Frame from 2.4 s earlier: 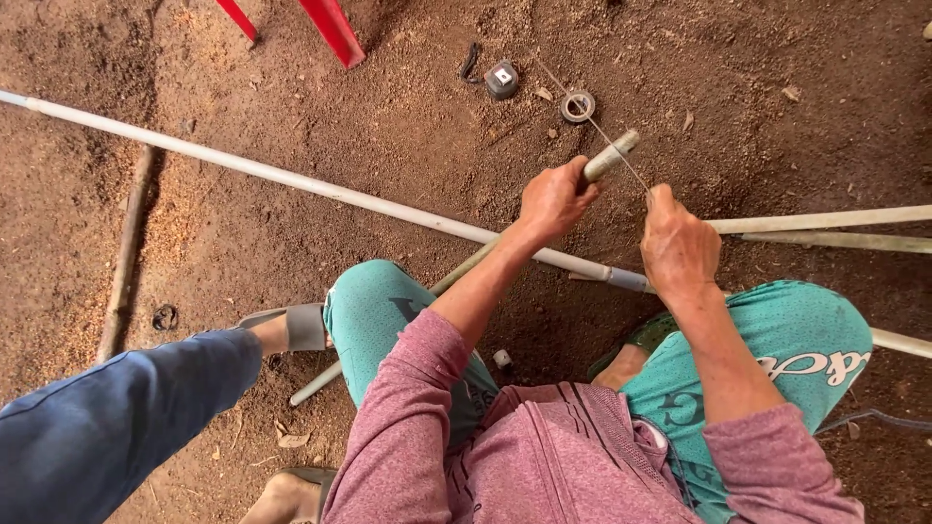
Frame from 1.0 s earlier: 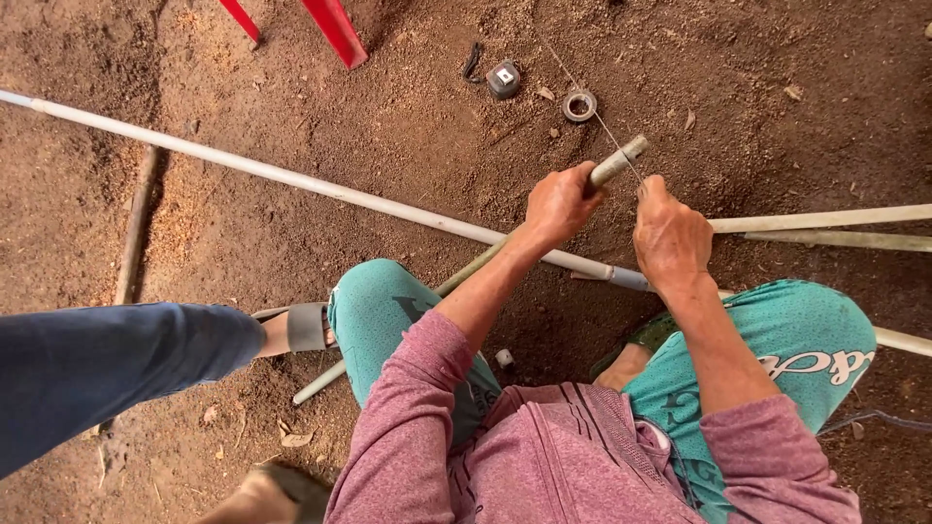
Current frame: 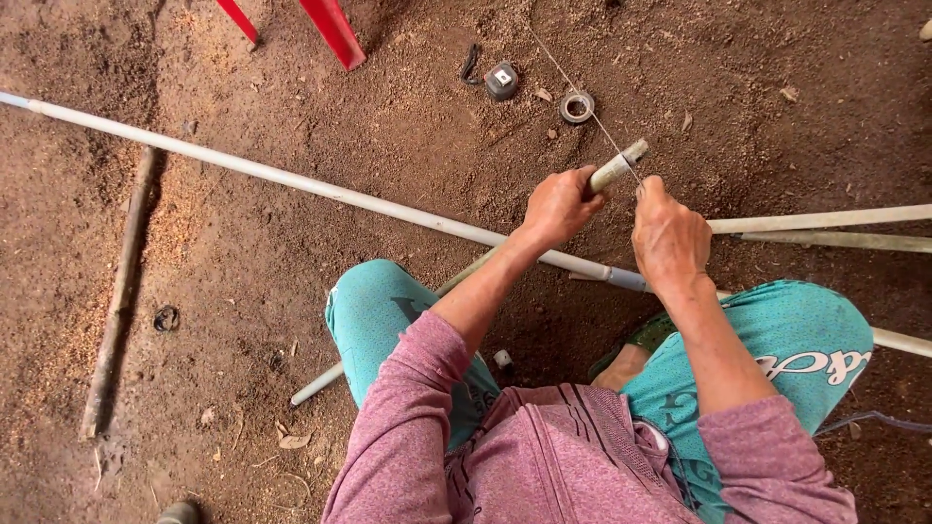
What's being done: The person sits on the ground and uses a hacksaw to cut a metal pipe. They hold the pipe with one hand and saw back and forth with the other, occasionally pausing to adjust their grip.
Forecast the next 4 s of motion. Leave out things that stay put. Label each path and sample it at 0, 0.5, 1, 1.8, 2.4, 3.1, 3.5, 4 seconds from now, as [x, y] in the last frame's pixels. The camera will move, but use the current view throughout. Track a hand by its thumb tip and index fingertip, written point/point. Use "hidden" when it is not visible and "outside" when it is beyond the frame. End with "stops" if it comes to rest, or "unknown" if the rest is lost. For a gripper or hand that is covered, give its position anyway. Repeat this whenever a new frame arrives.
left hand: [600, 202]/[601, 195] [589, 192]/[593, 185] [597, 197]/[597, 191] [592, 195]/[593, 191] [592, 193]/[593, 190] [584, 183]/[586, 181] stops
right hand: [653, 191]/[646, 197] [657, 202]/[649, 206] [649, 186]/[643, 193] [653, 196]/[648, 201] [653, 197]/[647, 199] [666, 206]/[658, 211] stops

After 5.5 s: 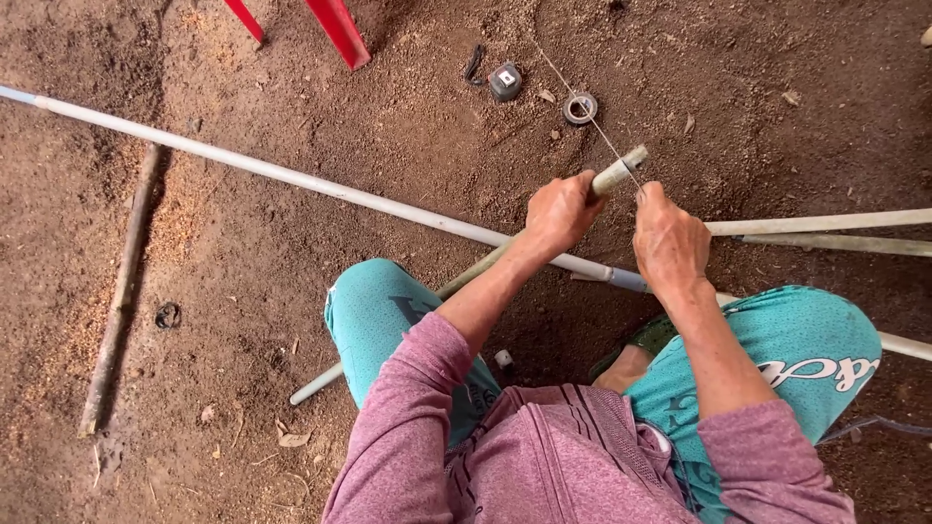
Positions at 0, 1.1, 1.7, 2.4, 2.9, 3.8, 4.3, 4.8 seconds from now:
thin hacksaw blade: [587, 114] [587, 121] [611, 109] [596, 114] [587, 121] [589, 113] [588, 119] [589, 110]
right hand: [652, 197]/[646, 203] [658, 201]/[651, 206] [674, 203]/[665, 205] [655, 192]/[649, 195] [654, 200]/[649, 203] [650, 190]/[645, 196] [653, 198]/[647, 205] [649, 189]/[646, 196]

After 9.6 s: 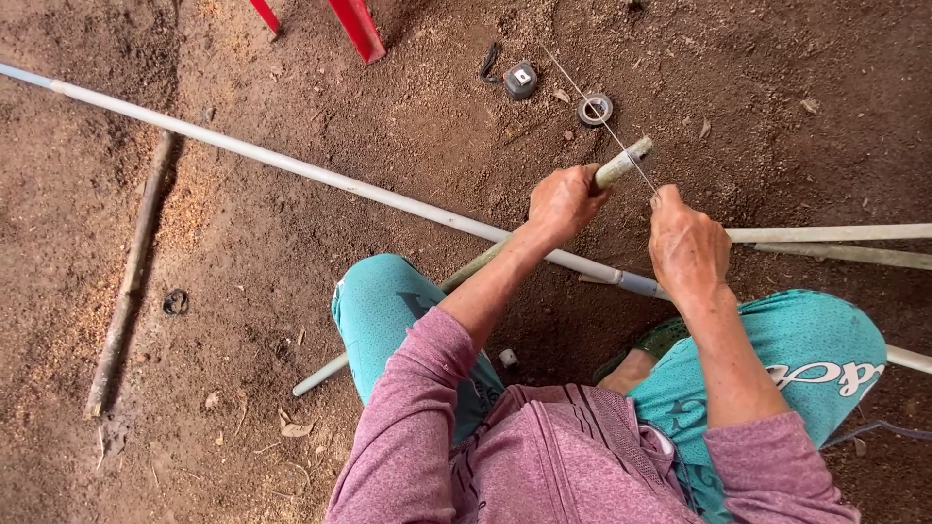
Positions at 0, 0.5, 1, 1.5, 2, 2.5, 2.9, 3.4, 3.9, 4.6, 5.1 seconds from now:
thin hacksaw blade: [599, 116] [598, 113] [601, 115] [597, 114] [595, 110] [594, 98] [595, 99] [594, 102] [594, 107] [598, 112] [595, 104]

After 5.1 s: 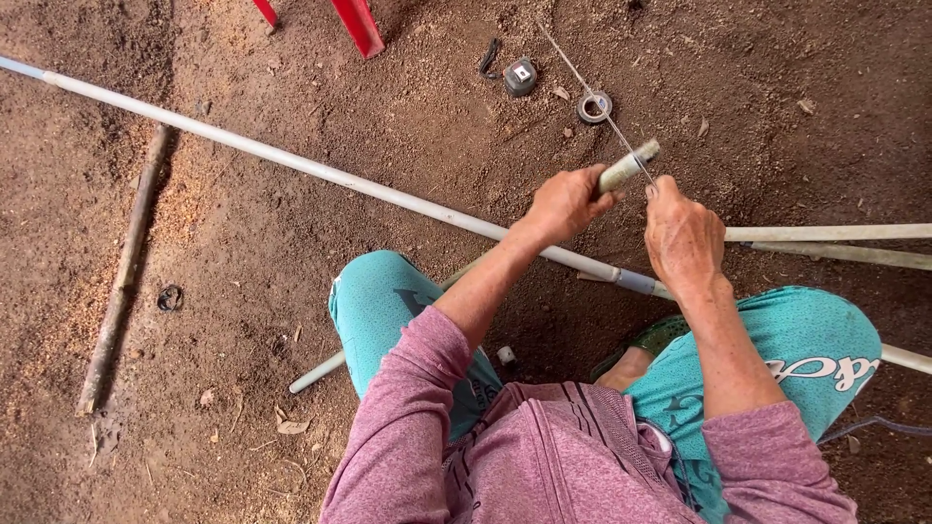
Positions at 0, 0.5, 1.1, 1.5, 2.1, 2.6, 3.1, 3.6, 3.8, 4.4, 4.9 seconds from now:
thin hacksaw blade: [596, 102] [597, 106] [596, 103] [601, 106] [615, 94] [597, 103] [595, 104] [603, 126] [597, 113] [595, 110] [599, 121]

